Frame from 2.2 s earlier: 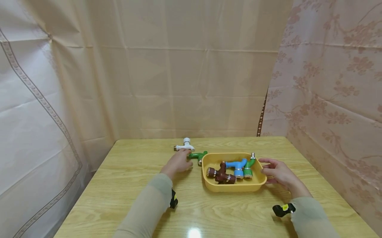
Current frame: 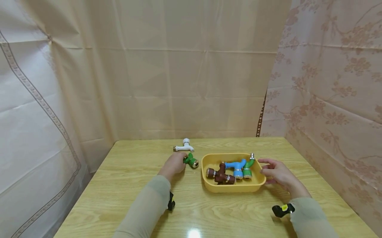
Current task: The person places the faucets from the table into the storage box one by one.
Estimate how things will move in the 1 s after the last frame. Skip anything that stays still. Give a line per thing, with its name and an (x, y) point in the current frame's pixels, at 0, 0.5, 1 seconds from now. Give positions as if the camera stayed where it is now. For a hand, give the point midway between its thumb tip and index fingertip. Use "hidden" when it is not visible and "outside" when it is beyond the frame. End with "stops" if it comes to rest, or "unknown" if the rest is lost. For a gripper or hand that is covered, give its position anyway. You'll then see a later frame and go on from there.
green faucet: (190, 160) (189, 158) (189, 149)
left hand: (187, 161) (186, 159) (186, 150)

